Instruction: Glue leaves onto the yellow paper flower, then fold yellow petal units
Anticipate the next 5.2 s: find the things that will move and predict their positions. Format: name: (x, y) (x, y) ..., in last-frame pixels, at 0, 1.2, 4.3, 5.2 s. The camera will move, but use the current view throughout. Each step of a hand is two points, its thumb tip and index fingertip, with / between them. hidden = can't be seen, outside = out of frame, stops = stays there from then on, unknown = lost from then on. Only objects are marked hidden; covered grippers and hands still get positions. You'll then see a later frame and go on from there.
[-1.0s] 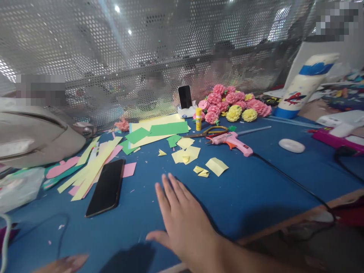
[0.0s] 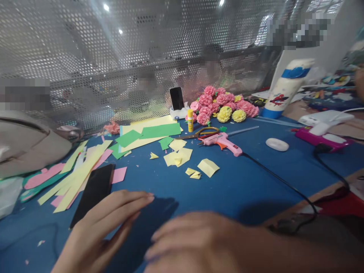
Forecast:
yellow paper square for a petal: (209, 168) (213, 168) (198, 193) (200, 192)
left hand: (131, 216)/(149, 202) (181, 159)/(195, 159) (191, 188)/(190, 181) (192, 189)/(194, 197)
right hand: outside (207, 169)/(210, 162) (202, 186)/(206, 185) (204, 189)/(204, 184)

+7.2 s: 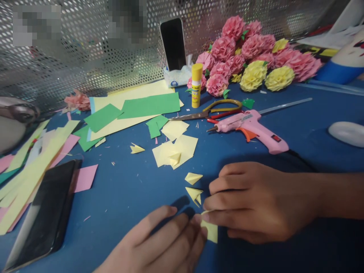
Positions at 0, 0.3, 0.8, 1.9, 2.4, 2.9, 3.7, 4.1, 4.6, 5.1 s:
yellow paper square for a petal: (210, 227) (206, 226) (203, 229) (209, 233) (211, 231) (212, 232) (225, 238) (220, 231) (217, 224) (216, 222)
right hand: (225, 232)/(207, 219) (227, 224)/(224, 219) (213, 218)/(217, 207) (216, 261)/(215, 230) (224, 257)/(228, 230) (244, 272)/outside (215, 230)/(214, 235) (221, 229)/(226, 226) (237, 246)/(233, 239) (239, 228)/(225, 226)

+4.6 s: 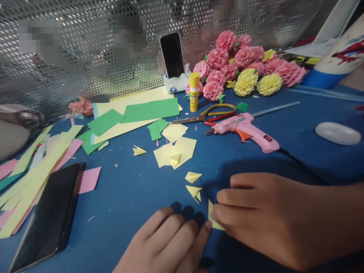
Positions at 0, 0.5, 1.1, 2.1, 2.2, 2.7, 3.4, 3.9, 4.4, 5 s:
left hand: (212, 267)/(211, 225) (205, 257)/(210, 227) (205, 255)/(213, 229) (206, 254)/(213, 224) (208, 255)/(213, 225) (206, 247)/(213, 222) (209, 270)/(212, 224) (210, 267)/(215, 225) (209, 262)/(217, 224) (214, 266)/(218, 227)
right hand: (233, 234)/(231, 231) (235, 217)/(223, 219) (218, 208)/(227, 213) (235, 238)/(239, 233) (234, 238)/(238, 233) (234, 237)/(244, 235) (226, 207)/(231, 214) (221, 209)/(223, 213) (220, 208)/(221, 209) (217, 209)/(219, 209)

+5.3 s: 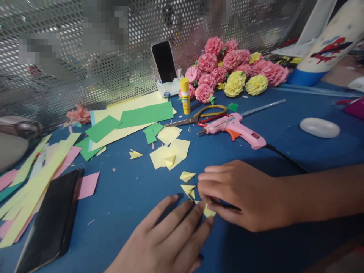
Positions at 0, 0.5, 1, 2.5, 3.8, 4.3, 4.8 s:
yellow paper square for a petal: (208, 210) (207, 208) (209, 207) (214, 222) (209, 214) stops
left hand: (207, 255)/(213, 223) (206, 251)/(211, 220) (205, 249)/(210, 220) (200, 245)/(211, 228) (203, 253)/(206, 228) (204, 252)/(206, 223) (206, 253)/(207, 222)
right hand: (210, 203)/(214, 205) (214, 201)/(217, 208) (231, 212)/(241, 219) (209, 222)/(210, 210) (210, 210)/(216, 208) (217, 211)/(218, 207) (216, 210)/(222, 204)

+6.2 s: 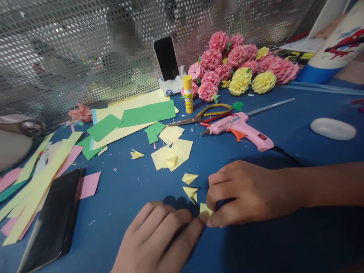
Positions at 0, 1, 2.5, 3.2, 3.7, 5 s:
yellow paper square for a petal: (206, 210) (212, 217) (208, 216) (208, 217) (208, 217) (211, 219)
left hand: (194, 234)/(204, 224) (204, 208)/(202, 218) (198, 236)/(201, 218) (208, 248)/(210, 222) (204, 242)/(207, 218) unknown
right hand: (218, 223)/(212, 222) (230, 237)/(220, 231) (227, 238)/(220, 229) (229, 241)/(224, 232) (227, 238)/(221, 231) (215, 221)/(210, 216)

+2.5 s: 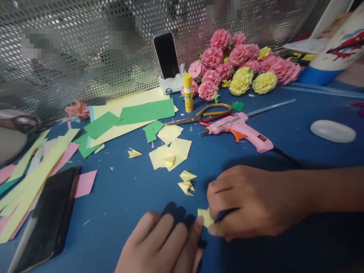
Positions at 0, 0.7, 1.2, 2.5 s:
left hand: (195, 238)/(198, 219) (205, 251)/(207, 224) (201, 244)/(204, 220) unknown
right hand: (224, 241)/(217, 232) (226, 244)/(221, 235) (224, 241)/(218, 234) (212, 223)/(207, 218)

